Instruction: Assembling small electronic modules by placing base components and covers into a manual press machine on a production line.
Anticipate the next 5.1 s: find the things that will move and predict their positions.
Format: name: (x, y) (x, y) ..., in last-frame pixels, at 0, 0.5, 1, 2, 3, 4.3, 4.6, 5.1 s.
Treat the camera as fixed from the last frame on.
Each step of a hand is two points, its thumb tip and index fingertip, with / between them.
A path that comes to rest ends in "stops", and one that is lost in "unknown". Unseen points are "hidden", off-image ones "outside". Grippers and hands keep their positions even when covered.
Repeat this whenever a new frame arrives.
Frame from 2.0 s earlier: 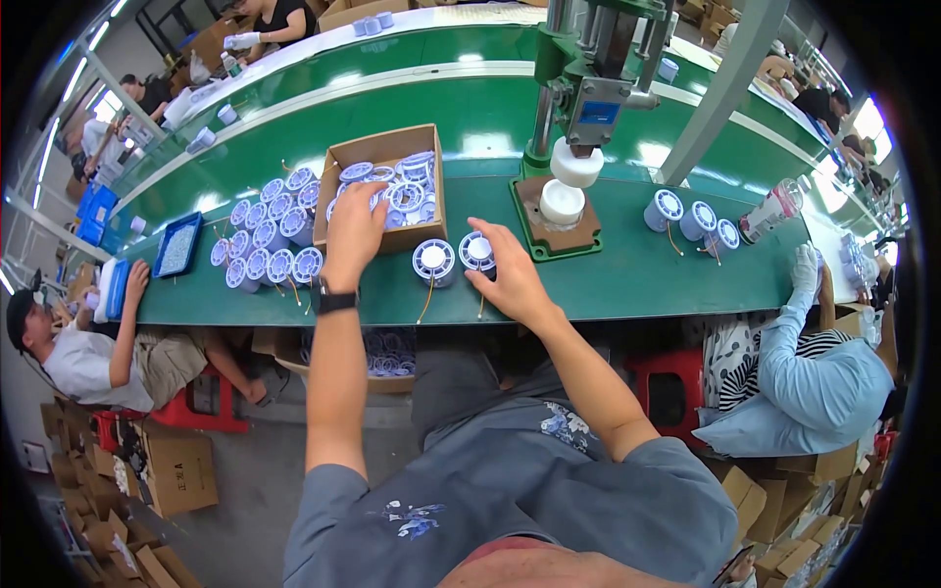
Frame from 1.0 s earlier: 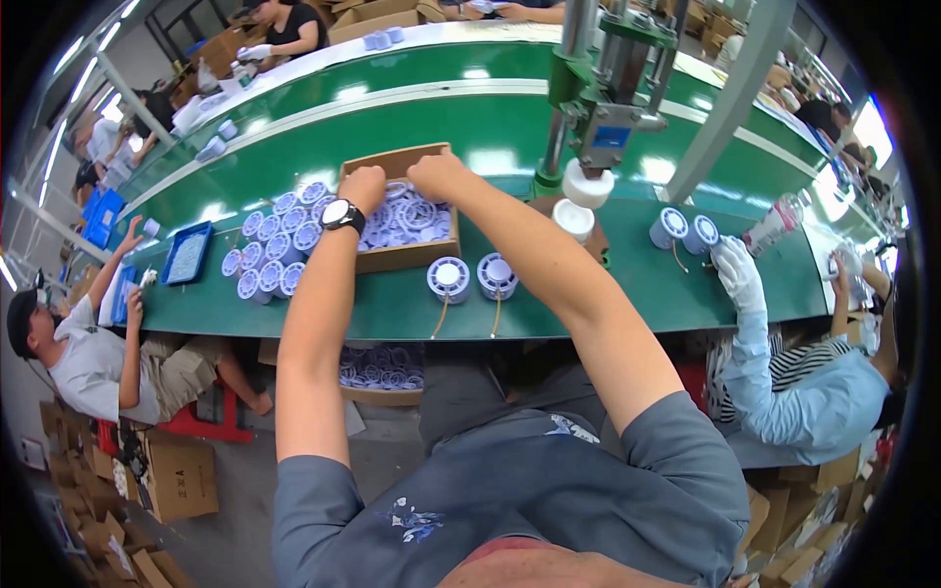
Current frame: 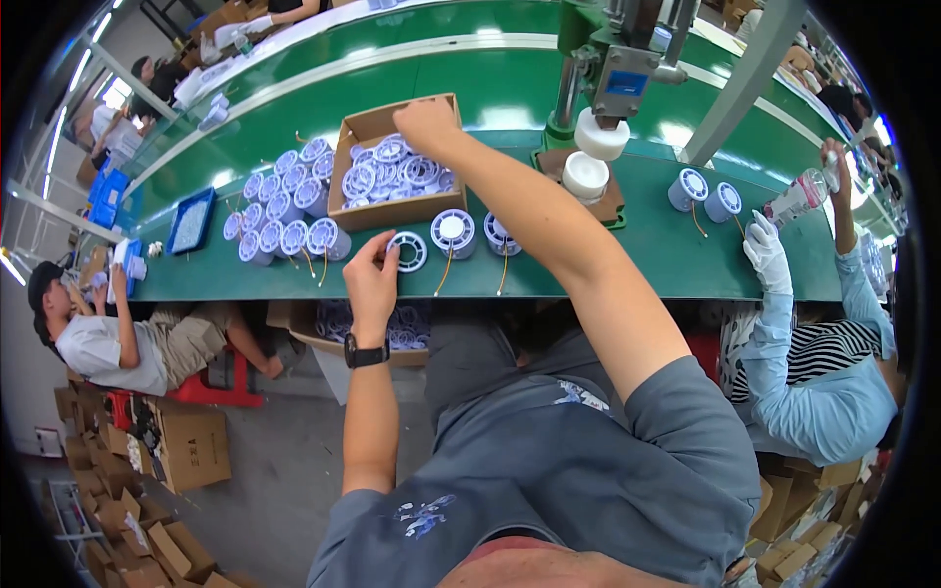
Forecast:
lavender cylindrical module with wire: (453, 232) (453, 232) (453, 232) (452, 235) (446, 240) (430, 239) stops
lavender cylindrical module with wire: (503, 234) (503, 234) (503, 234) (503, 234) (503, 234) (504, 232) (502, 233) (528, 248)
lavender slotted ring cover: (406, 251) (420, 259) (413, 266) (452, 232) (442, 237) (427, 234) stops
lavender slotted ring cover: hidden (574, 243) (574, 265) (567, 265) (563, 270) (502, 230) (501, 231) (527, 246)
left hand: (391, 249)/(388, 233) (421, 275)/(412, 244) (412, 280)/(395, 240) (465, 255)/(437, 214) (446, 261)/(431, 219) (440, 254)/(415, 218) (441, 257)/(410, 218) (536, 270)/(515, 221)
right hand: (410, 130)/(406, 127) (583, 244)/(584, 221) (574, 294)/(575, 264) (560, 289)/(568, 251) (566, 295)/(561, 257) (497, 258)/(500, 207) (495, 263)/(504, 204) (527, 278)/(543, 212)

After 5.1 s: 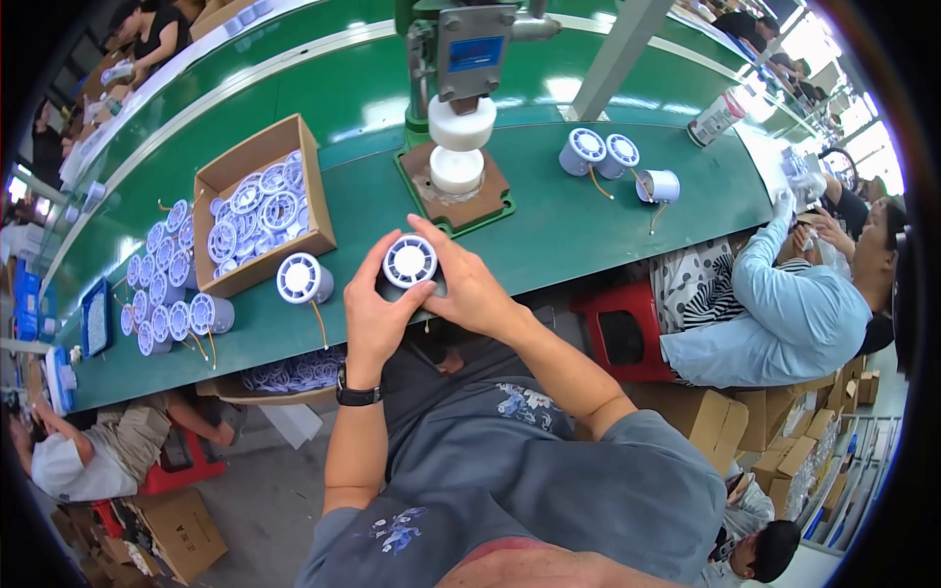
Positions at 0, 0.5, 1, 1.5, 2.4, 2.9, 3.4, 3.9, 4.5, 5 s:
lavender cylindrical module with wire: (304, 279) (304, 279) (304, 279) (304, 279) (304, 279) (303, 279) (404, 177) (448, 160) (449, 162) (441, 166)
lavender cylindrical module with wire: (410, 263) (430, 162) (462, 158) (445, 169) (456, 160) (456, 161) (524, 147) (580, 178) stops
lavender slotted ring cover: (298, 276) (298, 276) (298, 276) (298, 276) (298, 276) (298, 275) (399, 171) hidden hidden hidden
lavender slotted ring cover: (410, 260) (430, 157) hidden hidden hidden hidden (526, 143) (585, 172) stops
press lever with red knob: hidden outside outside (628, 65) outside outside outside outside outside (562, 123)
left hand: (426, 283)/(391, 234) (453, 170)/(418, 134) (483, 171)/(449, 123) (469, 190)/(430, 129) (395, 265)/(333, 224) (321, 288)/(284, 258) (424, 188)/(387, 152) (479, 157)/(447, 122) (479, 186)/(427, 124) (467, 180)/(433, 143)
right hand: (419, 294)/(418, 218) (503, 239)/(508, 203) outside (754, 162)/(704, 144) outside (440, 172)/(481, 105) (501, 161)/(544, 119) (579, 208)/(615, 176) unknown

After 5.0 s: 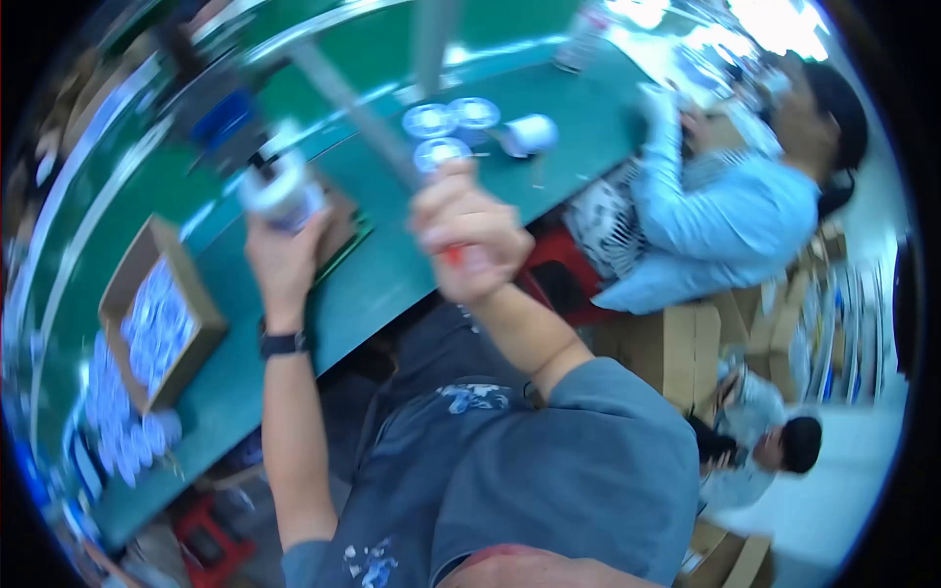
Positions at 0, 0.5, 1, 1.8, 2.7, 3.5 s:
lavender cylindrical module with wire: (296, 207) (288, 196) (283, 190) (493, 169) (473, 180) (473, 180)
lavender slotted ring cover: hidden hidden hidden (497, 163) (475, 175) (475, 175)
press lever with red knob: (368, 132) (314, 28) outside stops
lavender cylindrical module with wire: (159, 431) (159, 431) (159, 431) (156, 431) (190, 406) (274, 321)
lavender cylindrical module with wire: (142, 449) (142, 449) (142, 449) (142, 449) (155, 438) (236, 370)
left hand: (325, 211)/(282, 186) (317, 205)/(279, 178) (323, 205)/(260, 165) (178, 437)/(159, 426) (167, 438)/(144, 419) (243, 371)/(206, 336)

